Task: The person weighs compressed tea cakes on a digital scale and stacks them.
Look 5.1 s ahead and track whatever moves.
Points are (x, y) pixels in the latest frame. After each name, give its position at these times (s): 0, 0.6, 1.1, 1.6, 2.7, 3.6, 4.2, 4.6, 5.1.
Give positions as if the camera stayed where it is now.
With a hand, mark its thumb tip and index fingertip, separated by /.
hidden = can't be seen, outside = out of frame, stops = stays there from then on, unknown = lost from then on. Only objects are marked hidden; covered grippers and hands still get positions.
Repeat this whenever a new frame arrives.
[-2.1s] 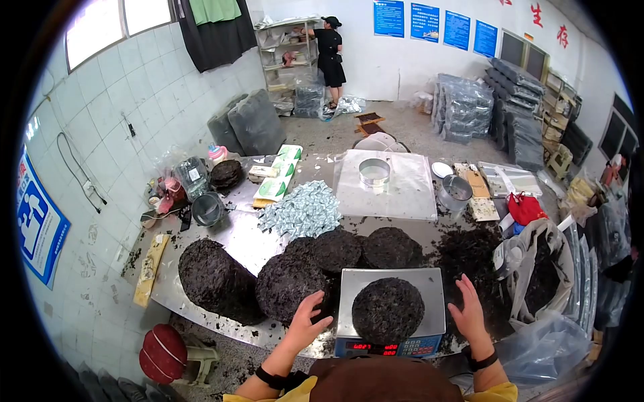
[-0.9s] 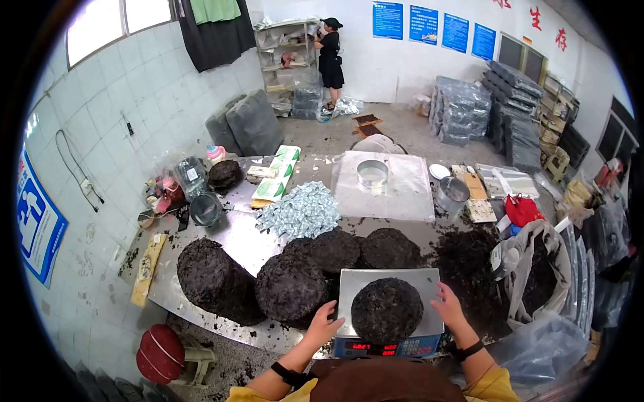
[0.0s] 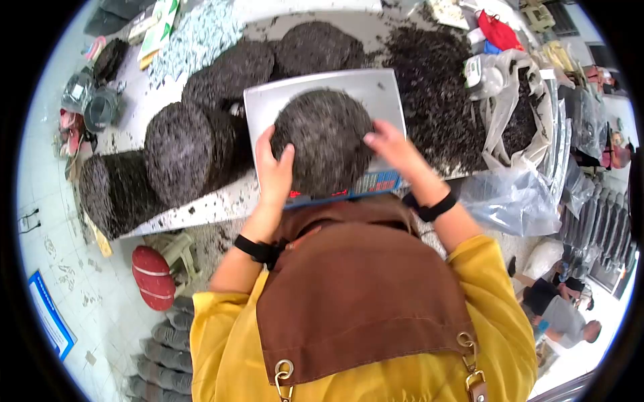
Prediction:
dark round tea cake: (323, 142) (295, 24) (268, 52) stops
dark round tea cake: (179, 151) (179, 151) (179, 151) (182, 147) hidden (368, 89) (334, 126) (327, 129) (327, 129)
dark round tea cake: hidden hidden hidden hidden (177, 154) (177, 154) (134, 150) (124, 147) (366, 139)
left hand: (285, 144)/(269, 125) (214, 189)/(184, 151) (210, 183)/(186, 153) (202, 170)/(182, 145) (218, 178)/(190, 148) (209, 169)/(194, 142) (151, 187)/(126, 158) (144, 187)/(124, 153) (313, 171)/(308, 132)
right hand: (370, 133)/(372, 121) (334, 23)/(330, 21) (310, 48)/(310, 41) (315, 109)/(302, 89) unknown

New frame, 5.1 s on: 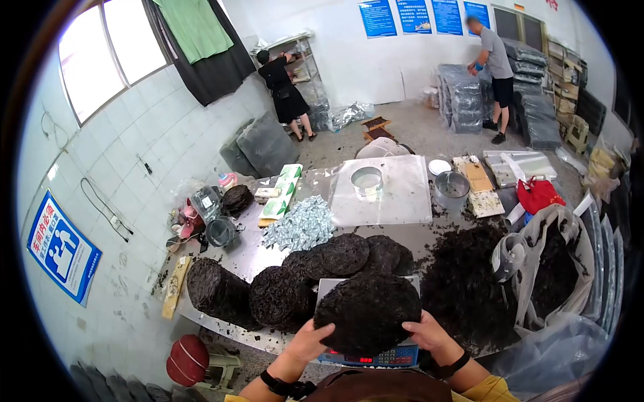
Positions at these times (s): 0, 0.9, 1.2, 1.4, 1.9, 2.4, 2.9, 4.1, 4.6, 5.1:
dark round tea cake: (367, 315) (380, 296) (392, 290) (407, 279) (365, 311) (365, 311) (369, 310) (368, 312) (425, 217) (442, 253)
left hand: (329, 320)/(334, 304) (284, 319)/(276, 295) (280, 318)/(275, 294) (279, 316)/(275, 293) (281, 309)/(270, 286) (316, 301)/(307, 271) (369, 326)/(374, 300) (355, 330)/(356, 305) (331, 319)/(328, 297) (320, 332)/(317, 315)
right hand: (404, 320)/(399, 301) (403, 315)/(405, 297) (414, 313)/(416, 301) (404, 316)/(412, 301) (410, 322)/(415, 300) (433, 299)/(444, 275) (396, 315)/(412, 297) (412, 296)/(423, 286) (442, 229)/(444, 225) (452, 258)/(458, 258)

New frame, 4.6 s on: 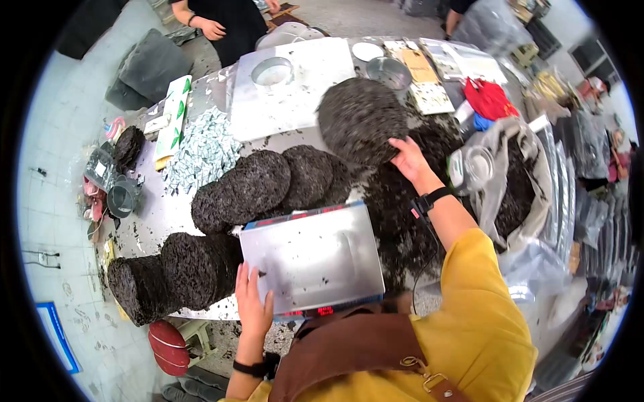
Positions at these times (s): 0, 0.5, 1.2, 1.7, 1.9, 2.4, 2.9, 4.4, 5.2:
dark round tea cake: (362, 122) (382, 157) (360, 150) stops
dark round tea cake: (186, 269) (186, 269) (186, 269) (186, 269) (180, 269) (259, 264) (314, 287) hidden hidden
dark round tea cake: hidden hidden hidden hidden hidden (179, 296) (172, 282) (327, 267) (327, 267)
left hand: (272, 292)/(257, 268) (266, 307)/(252, 288) (216, 288)/(181, 265) (212, 295)/(187, 272) (195, 291)/(176, 273) (214, 316)/(183, 289) (176, 293)/(170, 279) (290, 287)/(278, 263) (348, 274)/(343, 244)
right hand: (389, 138)/(389, 131) (397, 167)/(402, 164) (374, 168)/(380, 171) (394, 194)/(388, 189) (322, 252)/(319, 239) (285, 304)/(288, 268) (339, 323)/(345, 299) (380, 243)/(389, 224) (408, 235)/(415, 221)

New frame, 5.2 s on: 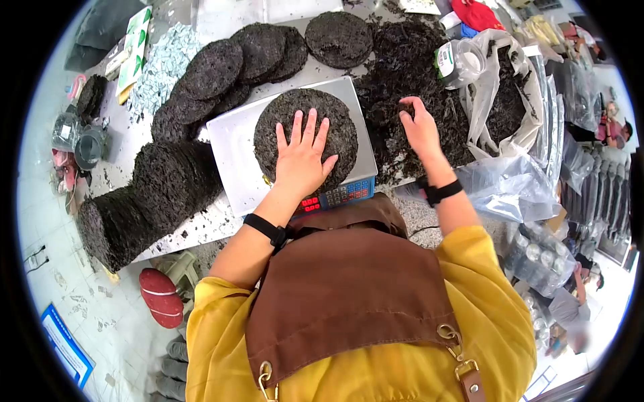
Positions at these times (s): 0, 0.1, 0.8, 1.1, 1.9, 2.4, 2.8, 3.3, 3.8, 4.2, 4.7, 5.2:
dark round tea cake: (306, 140) (306, 140) (321, 17) (331, 43) stops
dark round tea cake: hidden hidden hidden hidden (162, 190) (267, 133) (283, 149) (283, 149) (283, 145) (297, 138) (174, 150) (167, 179)
left hand: (333, 154)/(325, 117) (328, 157)/(318, 116) (190, 193)/(150, 174) (180, 201)/(155, 183) (171, 209)/(158, 189) (171, 191)/(159, 168) (185, 209)/(163, 186) (226, 199)/(202, 156) (285, 196)/(279, 152) (211, 202)/(171, 169) (115, 236)/(85, 236) (102, 234)/(90, 225)
right hand: (399, 112)/(404, 98) (408, 108)/(417, 93) (360, 27)/(355, 25) (361, 51)/(365, 49) (322, 138)/(338, 105) (301, 140)/(315, 104) (376, 121)/(384, 89) (353, 92)/(358, 62) (323, 146)/(332, 118) (333, 125)/(337, 108) (193, 136)/(203, 114) (209, 191)/(210, 166)

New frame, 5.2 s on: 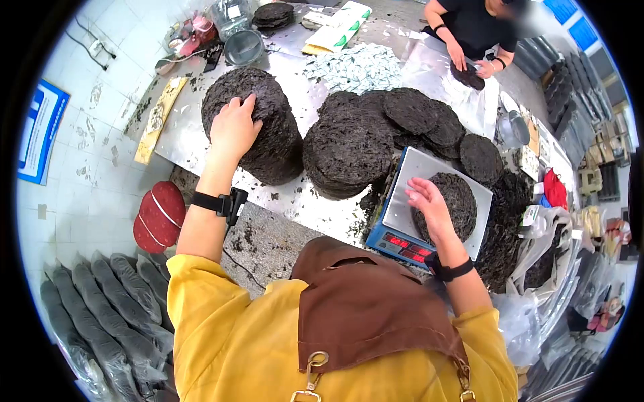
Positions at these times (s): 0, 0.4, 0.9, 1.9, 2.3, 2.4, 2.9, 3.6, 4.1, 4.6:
dark round tea cake: (348, 144) (348, 144) (348, 144) (348, 144) (348, 144) (348, 144) (348, 144) (352, 140) (430, 160) (448, 186)
dark round tea cake: (243, 106) (223, 60) (450, 210) (455, 210) (454, 206) (454, 206) (445, 215) (483, 157) stops
left hand: (258, 112)/(252, 93) (187, 72)/(205, 65) (425, 246)/(452, 220) (454, 219)/(470, 199) (461, 221)/(474, 204) (461, 221)/(475, 204) (440, 214)/(450, 186) (359, 166)/(359, 135) (391, 153)/(410, 148) (447, 202)/(446, 182)
right hand: (412, 192)/(413, 177) (461, 223)/(460, 209) (499, 258)/(500, 249) (467, 226)/(479, 215) (465, 226)/(477, 214) (477, 229)/(483, 220) (473, 215)/(474, 206) (508, 184)/(507, 183) (424, 230)/(441, 187) (446, 224)/(465, 197)

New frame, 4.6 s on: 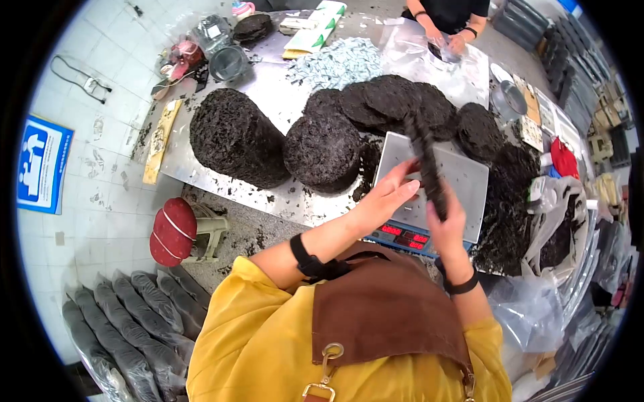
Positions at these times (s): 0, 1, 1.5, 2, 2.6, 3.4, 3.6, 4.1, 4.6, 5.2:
dark round tea cake: (426, 164) (447, 193) (440, 194) (482, 120) (472, 125) stops
dark round tea cake: (321, 149) (321, 149) (321, 149) (321, 149) (334, 115) (444, 192) (444, 192) hidden hidden hidden
dark round tea cake: hidden hidden hidden hidden hidden (325, 150) (325, 150) (435, 164) (450, 193) (448, 190)
left hand: (412, 179)/(416, 160) (455, 200)/(468, 178) (446, 205)/(461, 185) (353, 172)/(347, 132) (315, 126)/(311, 117) (323, 180)/(329, 147) (318, 175)/(330, 148) (403, 153)/(396, 143) (356, 121)/(347, 101) (415, 183)/(417, 157)
right hand: (427, 205)/(443, 173) (479, 211)/(486, 200) (463, 208)/(475, 201) (499, 133)/(496, 133) (507, 168)/(504, 161) (430, 234)/(443, 208) (431, 229)/(441, 203) (472, 189)/(480, 168) (534, 210)/(542, 199) (485, 208)/(487, 201)

